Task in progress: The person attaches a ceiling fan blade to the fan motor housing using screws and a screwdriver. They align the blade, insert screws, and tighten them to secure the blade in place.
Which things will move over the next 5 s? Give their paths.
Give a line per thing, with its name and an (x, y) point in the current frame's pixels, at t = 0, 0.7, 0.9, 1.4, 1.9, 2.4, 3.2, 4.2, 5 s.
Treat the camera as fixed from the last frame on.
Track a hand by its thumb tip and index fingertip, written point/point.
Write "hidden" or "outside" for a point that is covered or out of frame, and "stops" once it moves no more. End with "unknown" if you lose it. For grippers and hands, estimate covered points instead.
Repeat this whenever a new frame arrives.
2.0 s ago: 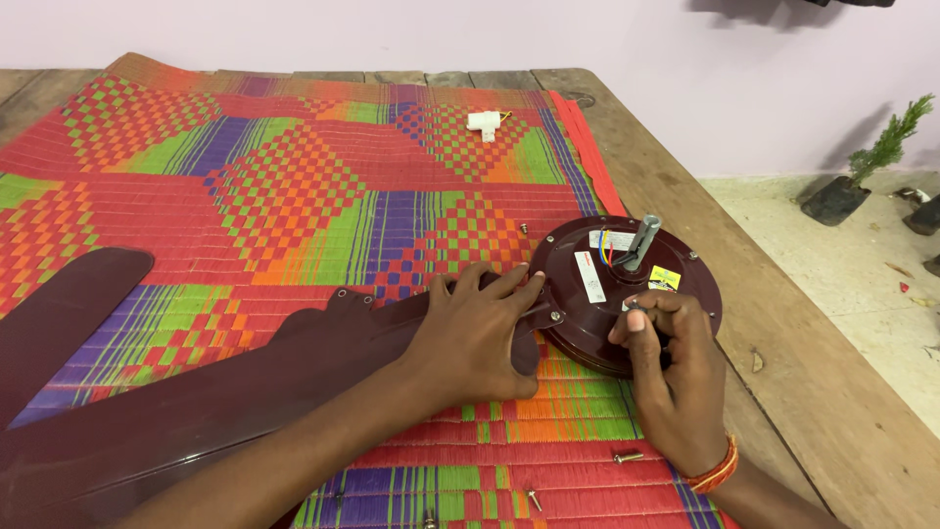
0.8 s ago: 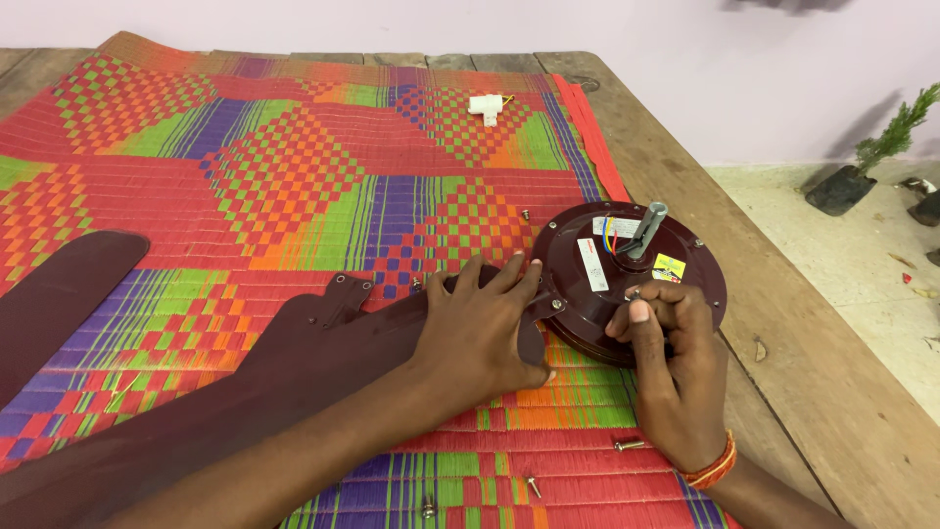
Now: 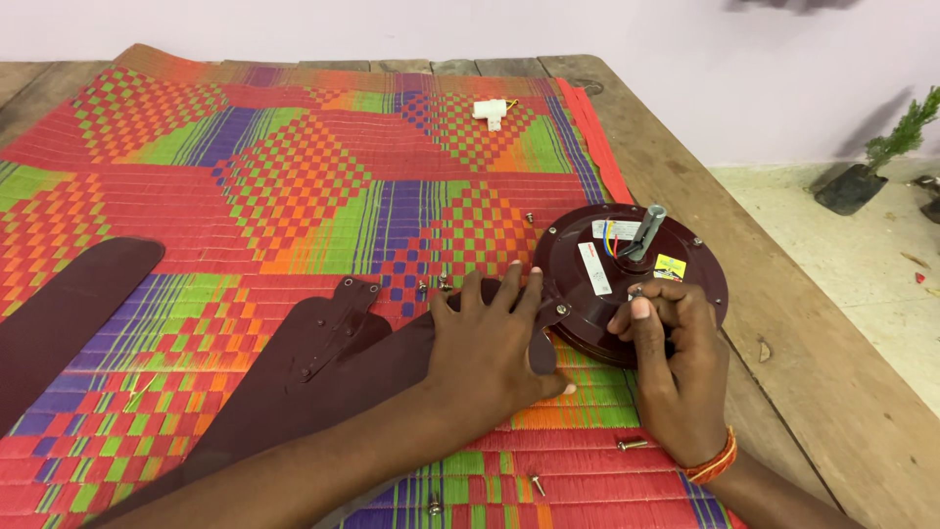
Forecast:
maroon fan blade: (352, 411) (395, 422) (422, 424) (483, 447) (496, 418) stops
small silver screw: (634, 291) (634, 290) (638, 288) (642, 287) (608, 286) (603, 290) (592, 282) stops
left hand: (564, 397)/(534, 267) (574, 379)/(528, 272) (579, 390)/(528, 284) (572, 366)/(532, 292) (602, 286)/(622, 268) (601, 302)/(613, 274) (582, 276)/(598, 270) (592, 287)/(594, 270) (599, 289)/(598, 271)
right hand: (639, 306)/(638, 297) (639, 306)/(638, 297) (643, 303)/(639, 292) (646, 300)/(643, 289) (614, 298)/(615, 283) (605, 308)/(615, 285) (595, 313)/(608, 287) (589, 315)/(604, 305) (592, 316)/(604, 312)

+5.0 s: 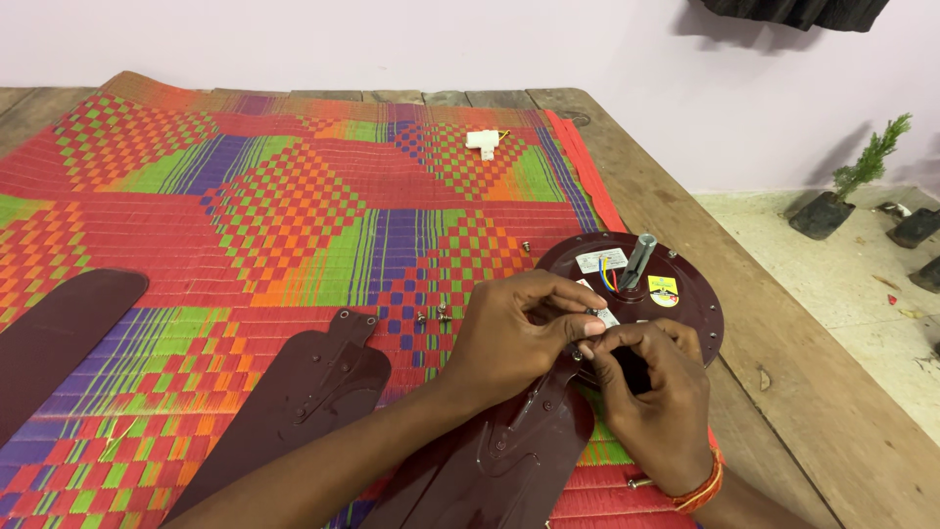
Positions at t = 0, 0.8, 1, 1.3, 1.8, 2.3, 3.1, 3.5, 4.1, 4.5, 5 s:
left hand: (599, 324)/(597, 305) (586, 324)/(606, 313) (589, 324)/(608, 311) (600, 335)/(611, 316) (600, 333)/(606, 319) (587, 326)/(601, 319) (585, 319)/(600, 323) (586, 322)/(602, 328) (597, 326)/(616, 318) (602, 331)/(614, 314) (600, 327)/(615, 310)

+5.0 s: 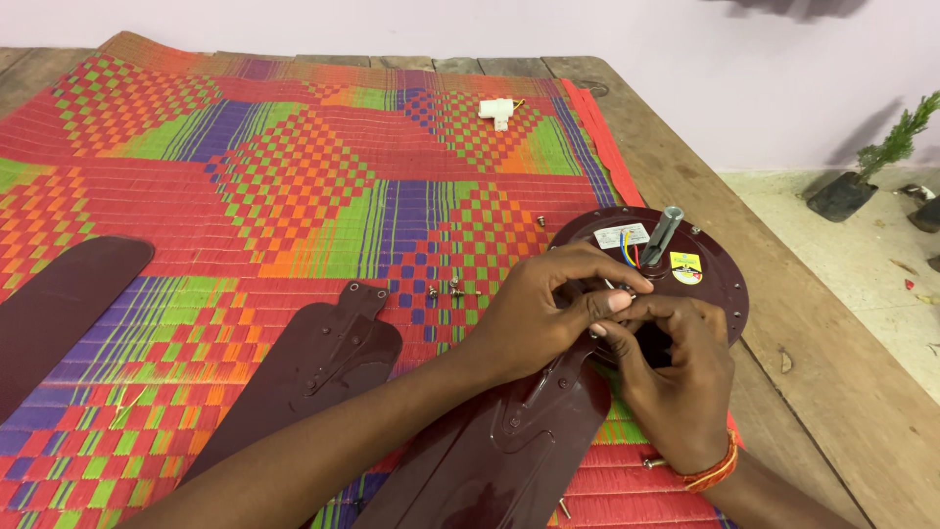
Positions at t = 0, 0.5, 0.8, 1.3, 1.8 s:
left hand: (627, 304)/(643, 287) (626, 305)/(629, 290) stops

